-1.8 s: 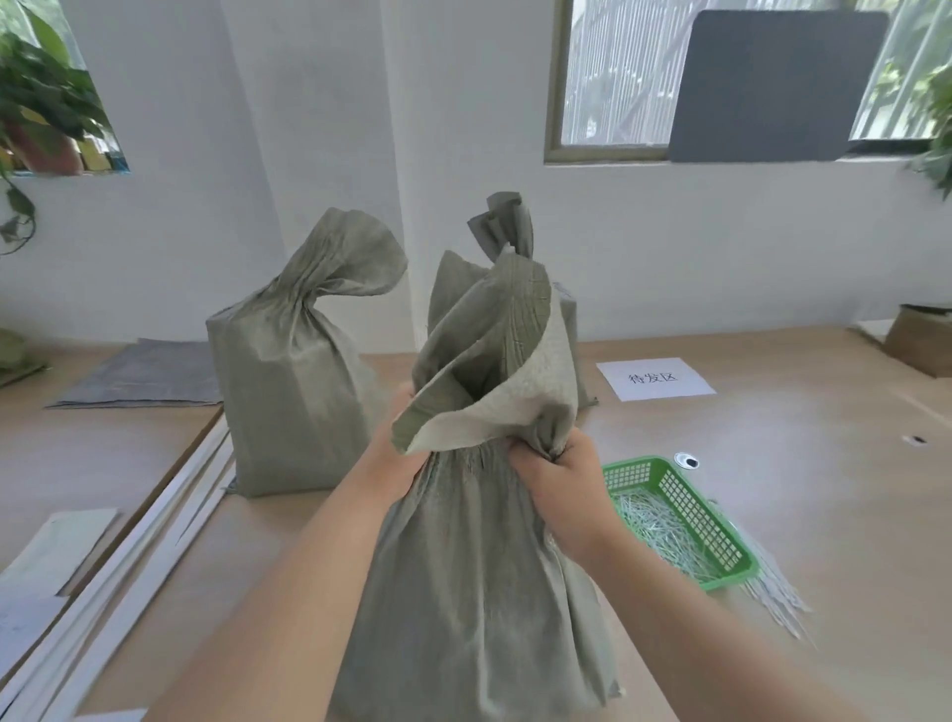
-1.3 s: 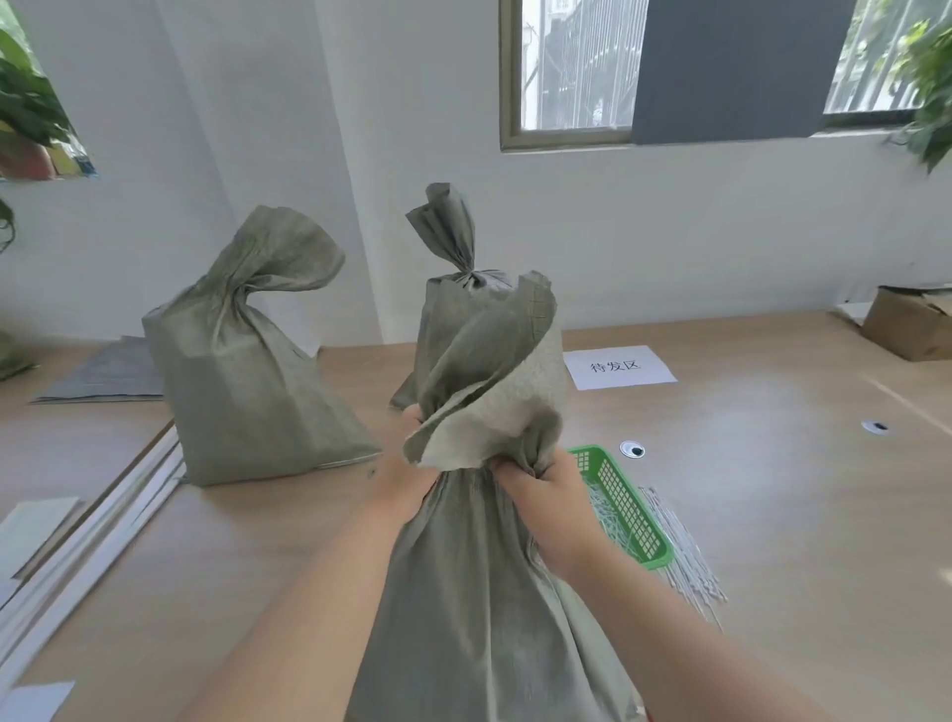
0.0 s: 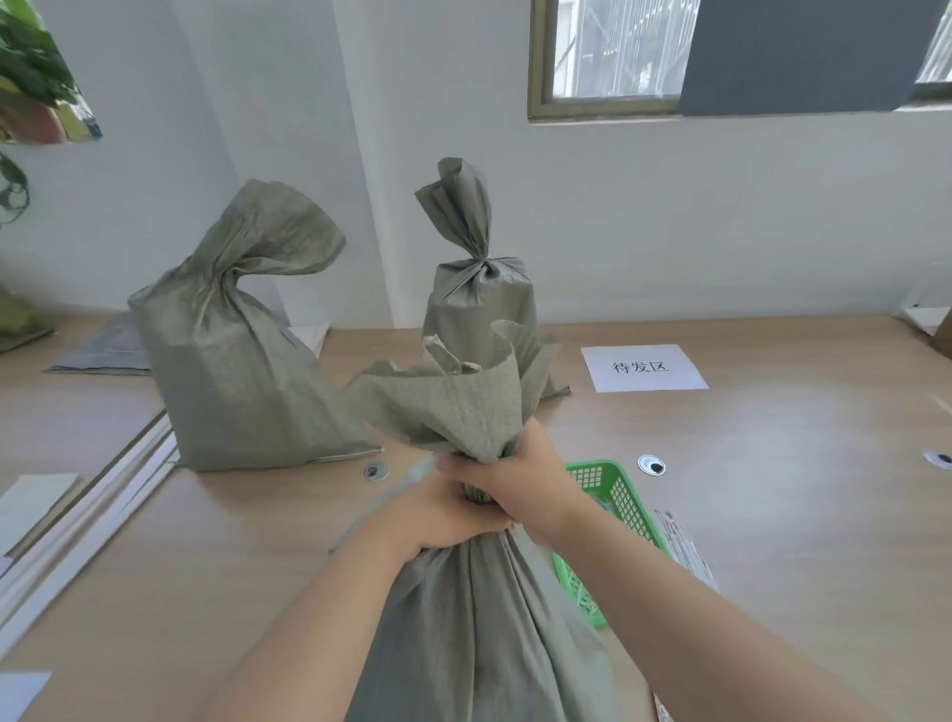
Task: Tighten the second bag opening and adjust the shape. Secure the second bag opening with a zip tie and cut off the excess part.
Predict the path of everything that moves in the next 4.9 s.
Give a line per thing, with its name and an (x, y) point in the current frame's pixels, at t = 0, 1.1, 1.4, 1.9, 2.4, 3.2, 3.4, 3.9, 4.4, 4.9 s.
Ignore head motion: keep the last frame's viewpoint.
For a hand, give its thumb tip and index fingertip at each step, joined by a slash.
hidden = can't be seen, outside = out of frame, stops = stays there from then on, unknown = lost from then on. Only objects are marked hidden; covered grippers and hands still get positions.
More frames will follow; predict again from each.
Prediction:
gray-green woven sack: (476, 581) (480, 564) (480, 551) (489, 545) (489, 549) (467, 578) (466, 586) (470, 608) (454, 611) (443, 604)
white zip tie: hidden hidden hidden hidden hidden (634, 412) (577, 432) (496, 480) hidden hidden
left hand: (511, 506)/(513, 474) (517, 464)/(483, 509) (510, 463)/(480, 502) (510, 461)/(478, 497) (511, 463)/(475, 502) (501, 460)/(466, 505) (492, 469)/(477, 504) (496, 475)/(480, 477) (467, 473)/(449, 494) (450, 482)/(453, 481)
right hand: (444, 462)/(452, 420) (575, 527)/(574, 516) (596, 555)/(592, 541) (691, 565)/(691, 560) (693, 571)/(689, 574) (630, 426)/(627, 434) (557, 442)/(556, 439) (474, 489)/(475, 491) (477, 494)/(490, 507) (469, 505)/(468, 524)

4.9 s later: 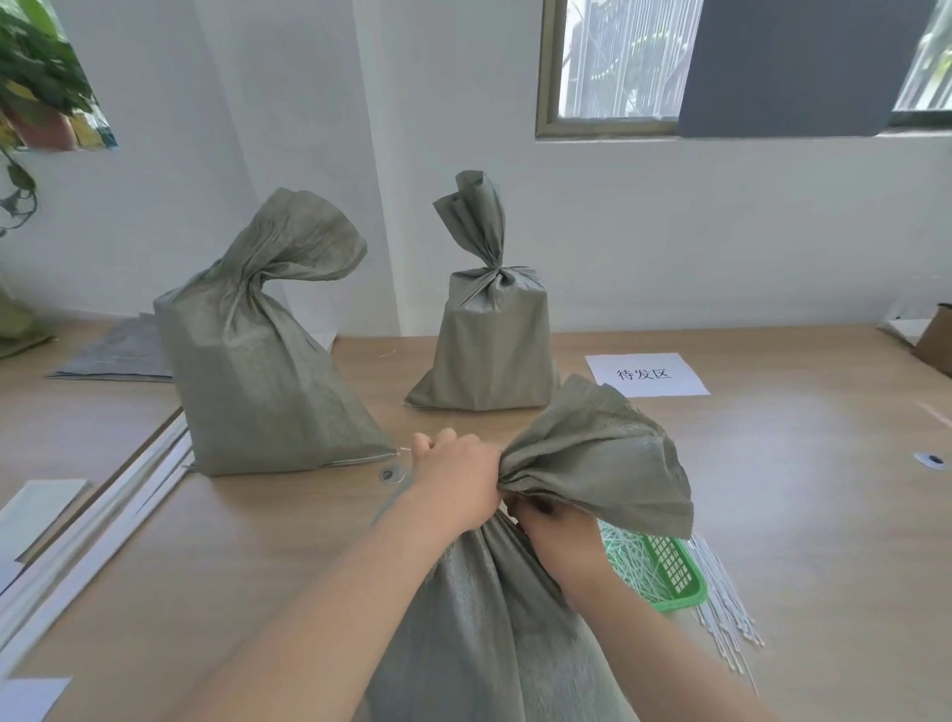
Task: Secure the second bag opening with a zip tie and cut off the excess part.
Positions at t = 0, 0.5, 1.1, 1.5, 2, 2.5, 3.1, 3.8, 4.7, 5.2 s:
gray-green woven sack: (491, 588) (492, 590) (482, 593) (481, 584) (475, 585) (481, 586) (482, 590) (472, 582) (465, 576) (458, 586)
white zip tie: hidden hidden (500, 546) (500, 542) (499, 536) (499, 531) (486, 544) (479, 503) (483, 490) (467, 506)
left hand: (493, 472)/(494, 472) (524, 505)/(490, 475) (500, 550)/(479, 485) (487, 518)/(469, 485) (500, 521)/(470, 477) (494, 514)/(487, 494) (497, 491)/(494, 490) (501, 538)/(489, 516) (489, 485)/(481, 502) (477, 495)/(469, 497)
right hand: (511, 494)/(510, 513) (501, 506)/(491, 519) (492, 517)/(494, 533) (491, 516)/(489, 539) (497, 518)/(484, 517) (501, 515)/(489, 514) (486, 547)/(503, 542) (490, 512)/(503, 537) (491, 501)/(483, 489) (482, 501)/(480, 490)

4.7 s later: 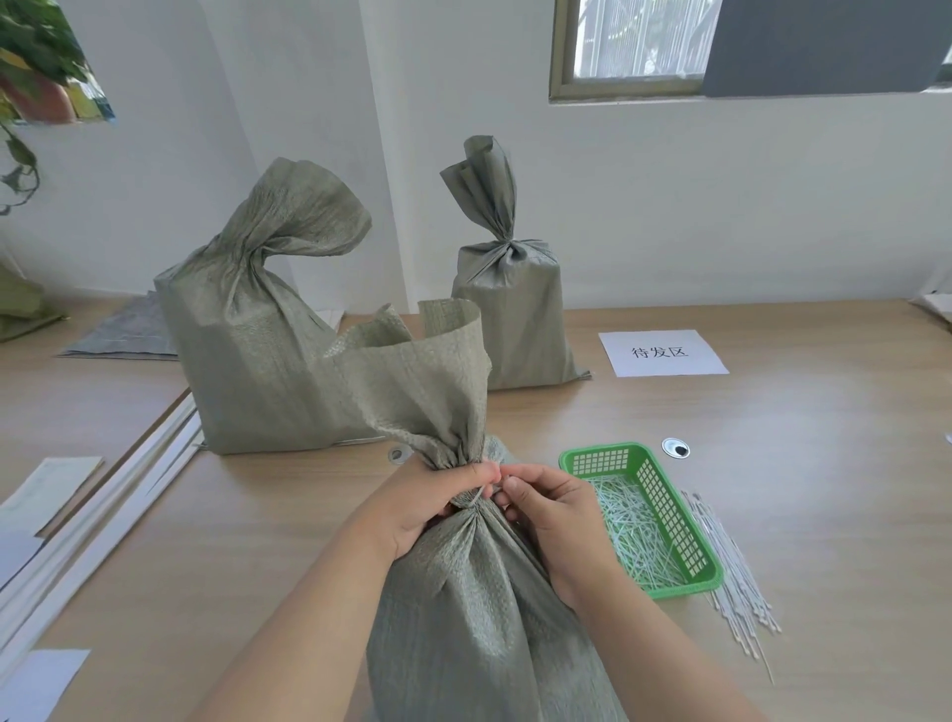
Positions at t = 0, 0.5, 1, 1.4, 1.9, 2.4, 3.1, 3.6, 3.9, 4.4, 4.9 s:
gray-green woven sack: (473, 566) (467, 576) (471, 581) (479, 579) (484, 577) (492, 581) (498, 590) (503, 587) (498, 586) (492, 588) (493, 600)
white zip tie: (492, 476) (476, 492) (477, 502) (488, 502) (492, 502) (500, 514) (525, 508) (513, 499) (515, 502) (497, 506) (506, 512)
left hand: (499, 472)/(490, 489) (486, 481)/(478, 484) (496, 497)/(495, 491) (502, 497)/(502, 491) (508, 499)/(495, 502) (514, 477)/(500, 492) (515, 521)/(492, 507) (512, 522)/(519, 497) (504, 501)/(500, 496) (497, 517)/(498, 495) (513, 514)/(509, 504)
right hand: (501, 487)/(493, 475) (491, 488)/(489, 477) (498, 492)/(494, 480) (505, 495)/(500, 484) (516, 491)/(501, 489) (522, 514)/(517, 519) (542, 508)/(542, 522) (522, 514)/(513, 515) (553, 496)/(543, 504) (505, 513)/(524, 525) (517, 511)/(547, 532)

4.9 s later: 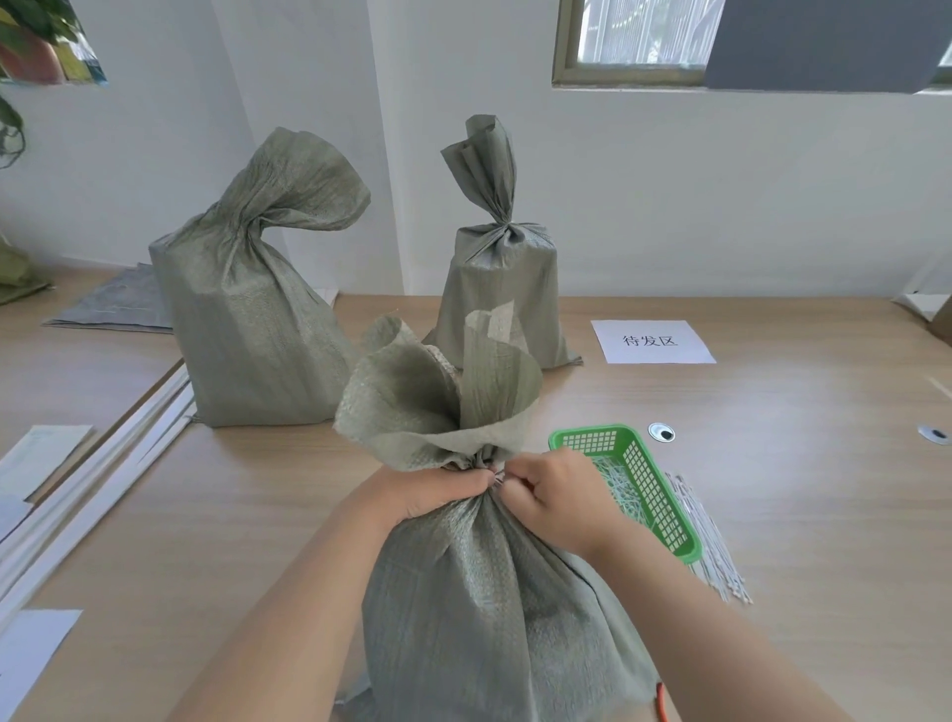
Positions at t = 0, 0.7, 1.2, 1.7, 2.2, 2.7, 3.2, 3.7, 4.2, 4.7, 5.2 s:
gray-green woven sack: (483, 558) (501, 558) (496, 562) (498, 563) (494, 563) (484, 552) (472, 547) (468, 544) (469, 543) (470, 543) (485, 543)
white zip tie: (498, 476) (523, 467) (521, 469) (520, 470) (514, 465) (505, 460) (509, 459) (506, 459) (507, 459) (489, 464) (487, 464)
red-handled scissors: (660, 700) (660, 700) (696, 688) (707, 680) (695, 553) (584, 517) (526, 534) (511, 523) (512, 522) (511, 536) (585, 516)
left hand: (505, 478)/(500, 471) (502, 472)/(495, 442) (495, 473)/(491, 456) (493, 476)/(489, 455) (490, 470)/(484, 445) (490, 455)/(485, 431) (478, 460)/(483, 450) (481, 457)/(485, 446) stops
right hand: (509, 476)/(537, 495) (643, 598)/(635, 573) (669, 677)/(683, 680) (682, 683)/(705, 670) (633, 533)/(655, 528) (541, 478)/(544, 493) (498, 501)/(513, 539) (485, 493)/(499, 523) (486, 495)/(497, 521) (484, 513)/(503, 538) (557, 500)/(574, 514)

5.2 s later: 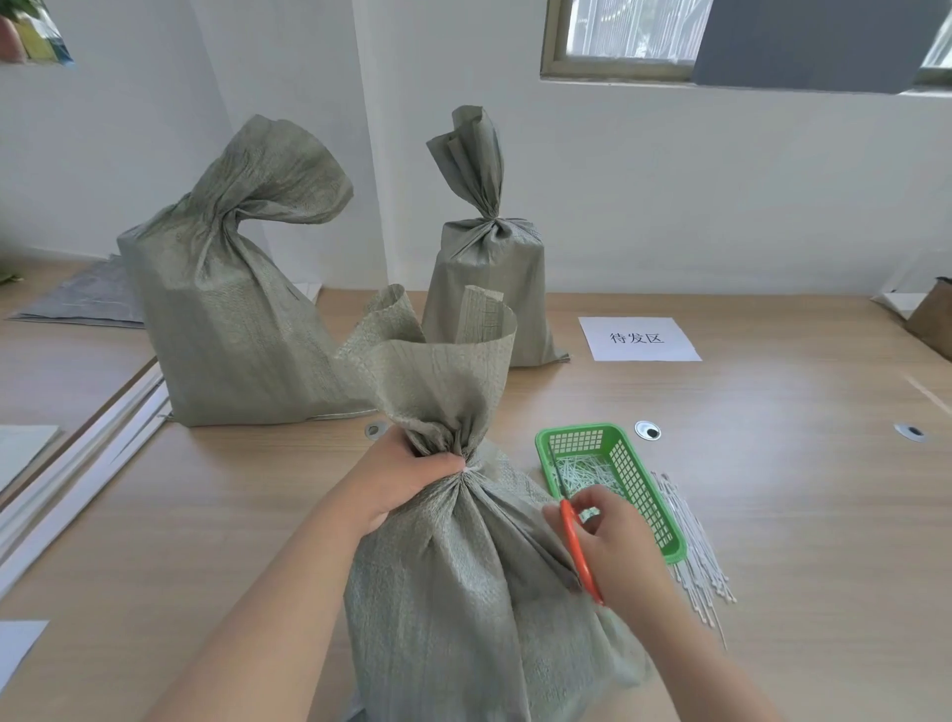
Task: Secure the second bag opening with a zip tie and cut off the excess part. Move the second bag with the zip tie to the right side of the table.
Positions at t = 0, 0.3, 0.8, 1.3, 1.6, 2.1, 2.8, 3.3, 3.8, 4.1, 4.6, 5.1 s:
gray-green woven sack: (469, 551) (470, 552) (467, 553) (462, 551) (470, 552) (462, 560) (442, 532) (567, 479) (794, 383) (855, 313) (811, 244) (719, 253)
white zip tie: (472, 469) (468, 470) (461, 471) (453, 473) (466, 472) (469, 472) (462, 443) (618, 348) (877, 228) outside (856, 147) (744, 190)
red-handled scissors: (571, 529) (631, 572) (655, 660) (650, 664) (657, 682) stops
left hand: (464, 462)/(470, 446) (461, 464)/(464, 447) (451, 464)/(454, 441) (441, 467)/(443, 443) (458, 468)/(445, 450) (411, 596)/(368, 508) (382, 574)/(370, 505) (540, 517)/(490, 441) (799, 373)/(709, 317) (851, 283)/(804, 244) (808, 226)/(770, 203) (716, 247)/(690, 234)
right hand: (542, 506)/(560, 519) (621, 557)/(640, 568) (648, 657)/(663, 666) (653, 680)/(659, 674) (638, 570)/(635, 549) (530, 625)/(544, 511) (485, 620)/(521, 514) (668, 578)/(673, 461) (935, 451)/(931, 362) outside (887, 262)/(885, 226) (763, 275)/(765, 245)

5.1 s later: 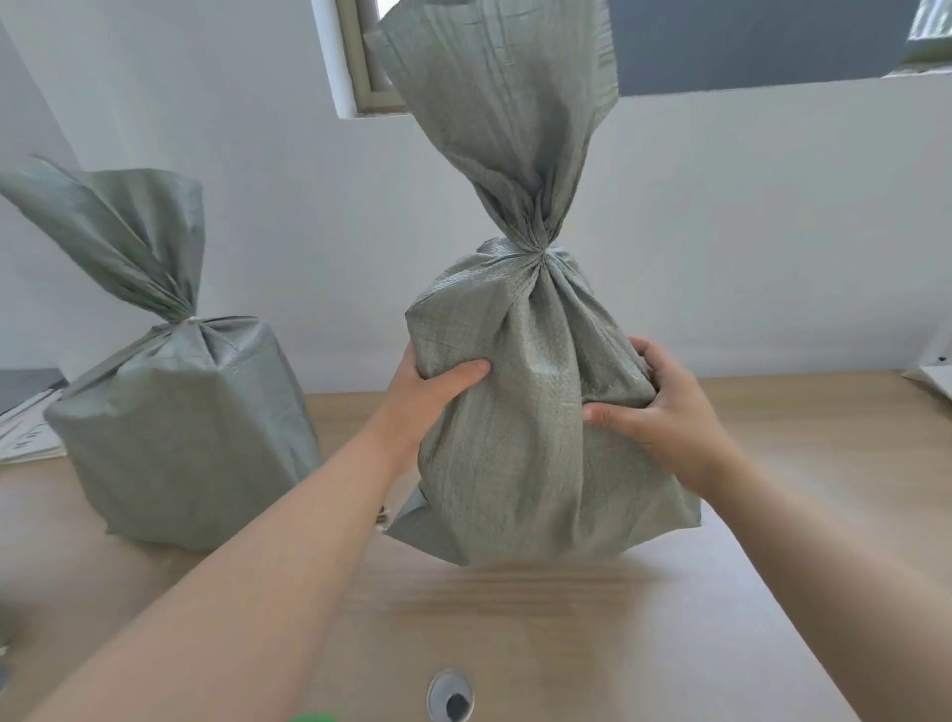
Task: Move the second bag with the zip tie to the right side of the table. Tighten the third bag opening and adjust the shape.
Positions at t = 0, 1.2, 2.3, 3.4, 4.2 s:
gray-green woven sack: (535, 365) (512, 400) (506, 414) stops
white zip tie: (546, 252) (511, 306) (497, 307) (497, 307) hidden
left hand: (490, 368)/(466, 336) (471, 431)/(432, 392) outside outside outside
right hand: (581, 426)/(599, 355) (559, 448)/(575, 389) outside outside outside

